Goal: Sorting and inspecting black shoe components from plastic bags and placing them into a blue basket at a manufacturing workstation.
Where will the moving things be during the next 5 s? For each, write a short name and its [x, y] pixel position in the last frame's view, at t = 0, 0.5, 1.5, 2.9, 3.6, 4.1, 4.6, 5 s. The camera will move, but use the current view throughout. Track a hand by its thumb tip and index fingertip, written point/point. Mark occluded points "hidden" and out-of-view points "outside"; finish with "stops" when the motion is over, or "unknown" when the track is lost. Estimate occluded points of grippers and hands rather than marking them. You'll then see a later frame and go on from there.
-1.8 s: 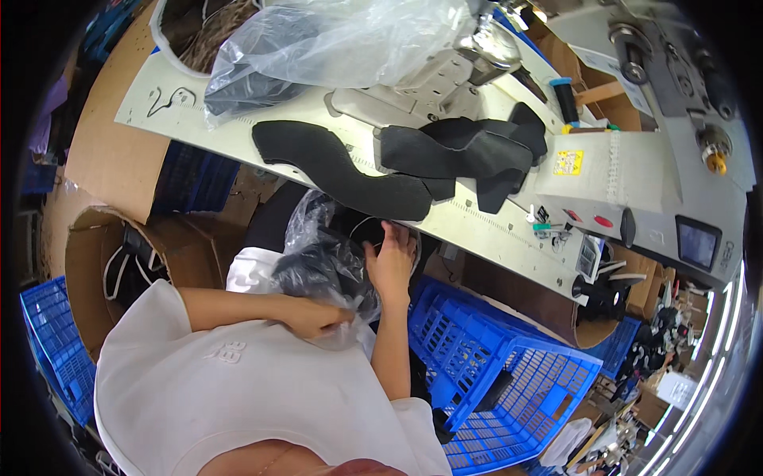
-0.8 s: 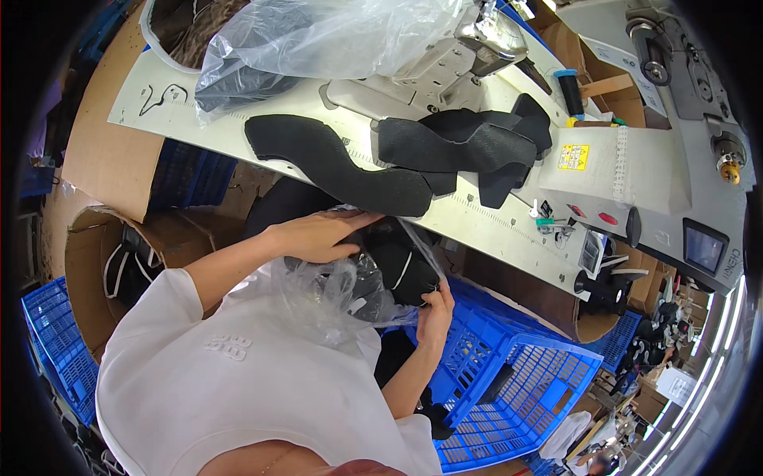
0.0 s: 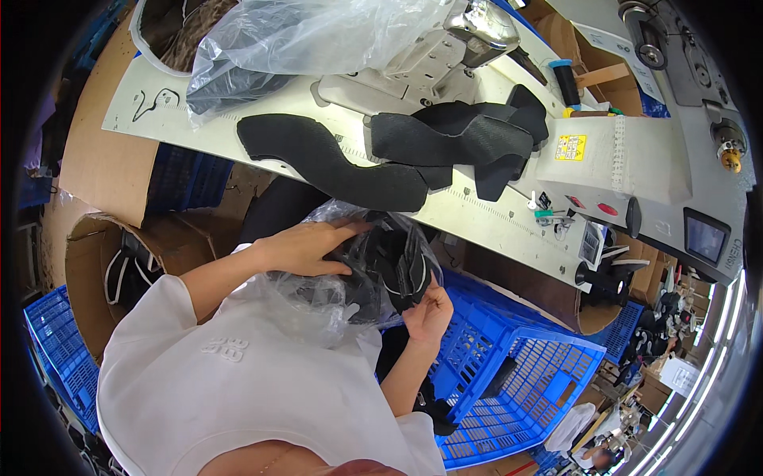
small clear plastic bag of black parts: [340, 286] [320, 304] [320, 304] [320, 304] [311, 293] [332, 268] [399, 274] [527, 378]
banded bundle of black pieces: [398, 264] [397, 265] [376, 277] [381, 291] [378, 271] [378, 253] hidden hidden
left hand: [344, 276]/[368, 223] [372, 268]/[384, 227] [372, 270]/[347, 252] [374, 288]/[360, 266] [352, 285]/[353, 253] [283, 314]/[323, 257] [382, 287]/[401, 268] [462, 361]/[488, 334]
right hand: [427, 291]/[422, 260] [426, 292]/[422, 251] [427, 277]/[384, 295] [424, 279]/[382, 316] [413, 281]/[410, 274] [430, 277]/[448, 269] [440, 288]/[430, 265] [603, 409]/[601, 393]

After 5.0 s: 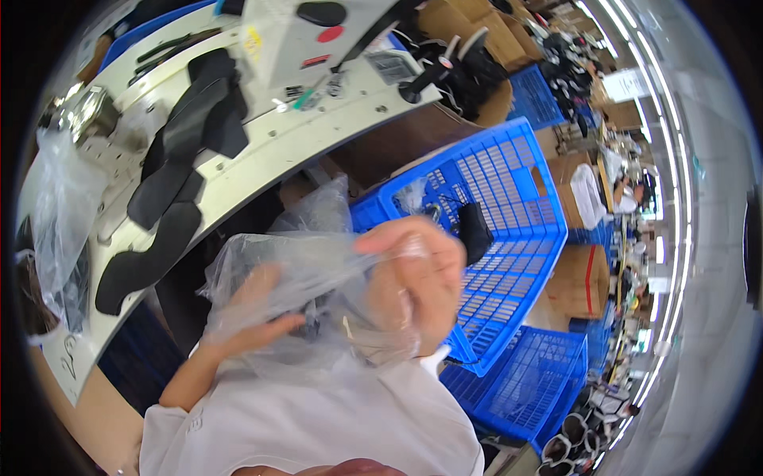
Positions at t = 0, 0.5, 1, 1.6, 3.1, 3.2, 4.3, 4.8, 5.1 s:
small clear plastic bag of black parts: [316, 292] [603, 201] [520, 236] [472, 234] hidden hidden hidden hidden hidden
large translucent bag of black pieces: [62, 220] [62, 220] [62, 220] [62, 220] [62, 220] [62, 220] [63, 313] [65, 275] [61, 274]
stack of wavy black pieces: [149, 264] [149, 264] [149, 264] [149, 264] [131, 288] [126, 287] [102, 319] stops
left hand: [293, 319]/[291, 276] [317, 208]/[330, 112] [385, 161]/[383, 150] [400, 201]/[414, 190] [91, 338]/[64, 314] [84, 336]/[58, 313] unknown
right hand: [404, 246]/[363, 235] [708, 254]/[714, 244] [564, 266]/[564, 263] [511, 252]/[510, 250] [121, 315]/[100, 281] [119, 314]/[99, 278] unknown

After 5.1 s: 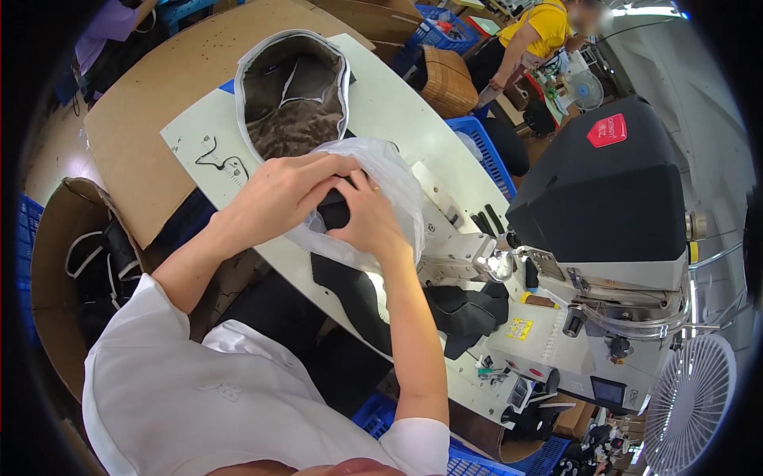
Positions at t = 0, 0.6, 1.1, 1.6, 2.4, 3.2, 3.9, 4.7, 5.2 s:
large translucent bag of black pieces: [364, 200] [360, 196] [365, 208] [362, 228] [372, 210] [369, 198] stops
wide contoured black panel: [463, 317] [463, 317] [463, 317] [463, 317] [463, 317] [451, 311] [430, 343] [425, 330] [427, 352]
left hand: [333, 183]/[353, 167] [306, 214]/[309, 183] [317, 184]/[323, 173] [320, 192]/[340, 182] [362, 201]/[398, 179] [412, 284]/[436, 278] [445, 344]/[453, 330] [431, 319]/[438, 290] [417, 353]/[419, 334]
right hand: [337, 228]/[331, 184] [397, 178]/[392, 154] [394, 222]/[387, 159] [353, 259]/[379, 199] [390, 254]/[423, 201] [478, 345]/[484, 326] [469, 378]/[484, 360] [466, 375]/[476, 361] [465, 381]/[474, 366]

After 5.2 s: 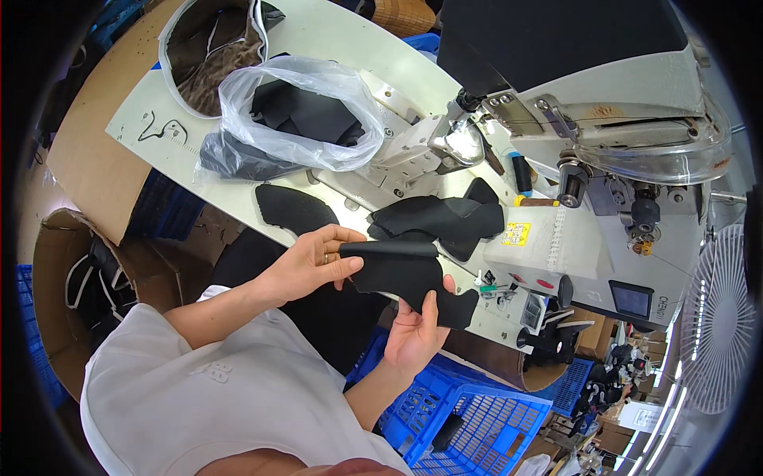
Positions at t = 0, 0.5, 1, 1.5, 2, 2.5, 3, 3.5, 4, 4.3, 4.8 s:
wide contoured black panel: [403, 274] [347, 235] [334, 239] [336, 241] [326, 244] [336, 240] [438, 229] [434, 227] [511, 260] [521, 251] [478, 204]
bunch of loose black pieces: [459, 220] [459, 220] [459, 220] [459, 220] [459, 220] [459, 220] [459, 220] [473, 218] [495, 247] [496, 242] [467, 223]
single wavy black strip: hidden hidden hidden hidden hidden hidden hidden hidden [428, 222] [431, 216] [411, 225]
left hand: [359, 265]/[365, 243] [280, 175]/[270, 170] [263, 199]/[264, 188] [261, 202]/[265, 192] [250, 198]/[238, 201] [253, 202]/[250, 206] [341, 218]/[348, 192] [342, 261]/[360, 228] [364, 250]/[376, 216] [379, 242]/[394, 209] [378, 236]/[384, 201]
right hand: [436, 297]/[446, 276] [411, 285]/[415, 275] [380, 284]/[401, 272] [384, 283]/[403, 273] [388, 282]/[394, 273] [398, 278]/[402, 271] [500, 253]/[522, 247] [394, 229]/[424, 198] [533, 266]/[505, 285] [543, 266]/[522, 262] [485, 209]/[496, 185]

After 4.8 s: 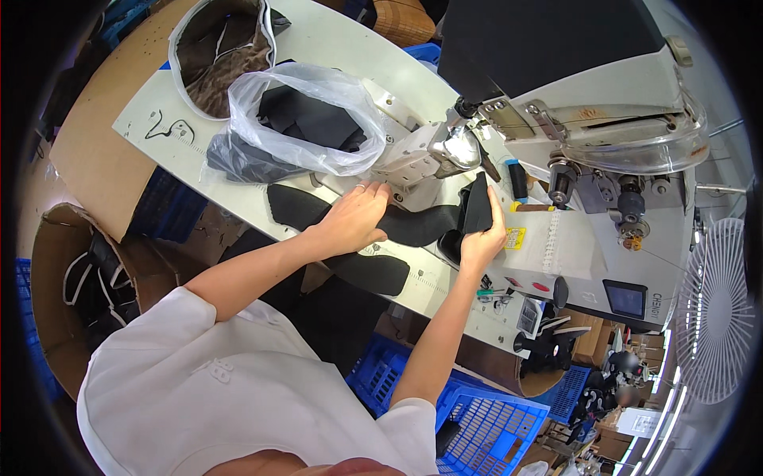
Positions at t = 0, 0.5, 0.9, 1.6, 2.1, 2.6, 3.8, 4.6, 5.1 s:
wide contoured black panel: [476, 208] [490, 214] [467, 209] [463, 208] hidden hidden hidden hidden hidden
bunch of loose black pieces: [465, 226] [472, 224] [456, 227] [458, 227] [462, 210] [462, 210] [462, 210] [462, 210] [464, 194]
single wavy black strip: [411, 226] [414, 230] [402, 239] [328, 225] [352, 216] [371, 231] [374, 224] [411, 246] hidden
left hand: [380, 236]/[386, 203] [385, 236]/[380, 211] [375, 245]/[372, 221] [281, 202]/[265, 195] [292, 193]/[294, 186] [328, 205]/[329, 202] [325, 194]/[325, 183] [357, 229]/[364, 225] [285, 157]/[289, 149]
right hand: [482, 212]/[492, 188] [494, 217]/[514, 198] [470, 212]/[487, 186] [470, 229]/[499, 196] [417, 254]/[441, 232] [401, 260]/[416, 235] [418, 285]/[428, 268] [409, 248]/[425, 249] [451, 193]/[504, 201]

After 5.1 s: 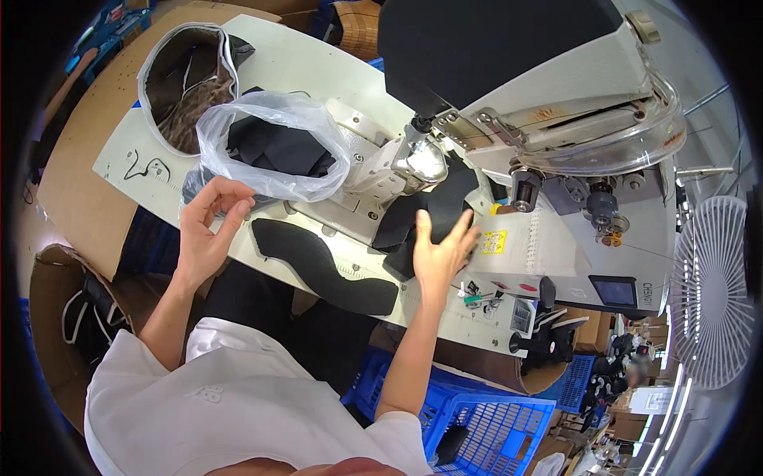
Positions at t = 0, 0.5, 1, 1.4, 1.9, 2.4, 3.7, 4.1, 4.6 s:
large translucent bag of black pieces: [272, 146] [272, 146] [272, 146] [272, 146] [272, 146] [286, 153] [488, 441] [496, 426] [496, 426]
bunch of loose black pieces: [429, 214] [431, 208] [447, 198] [440, 202] [542, 427] [479, 430] stops
short curved black piece: hidden hidden hidden hidden hidden hidden [503, 438] [513, 368] [411, 322]
left hand: [245, 205]/[248, 197] [280, 207]/[285, 200] [288, 229]/[295, 218] [293, 244]/[301, 234] [257, 201]/[262, 190] [260, 187]/[255, 109] [394, 400]/[418, 391] [405, 377]/[420, 369] [395, 347]/[404, 318]
right hand: [417, 215]/[474, 214] [422, 220]/[463, 195] [428, 235]/[473, 222] [453, 251]/[482, 240] [538, 433]/[558, 454] [325, 316]/[356, 273] [519, 453]/[528, 463] [515, 391]/[526, 379] [400, 368]/[438, 340]

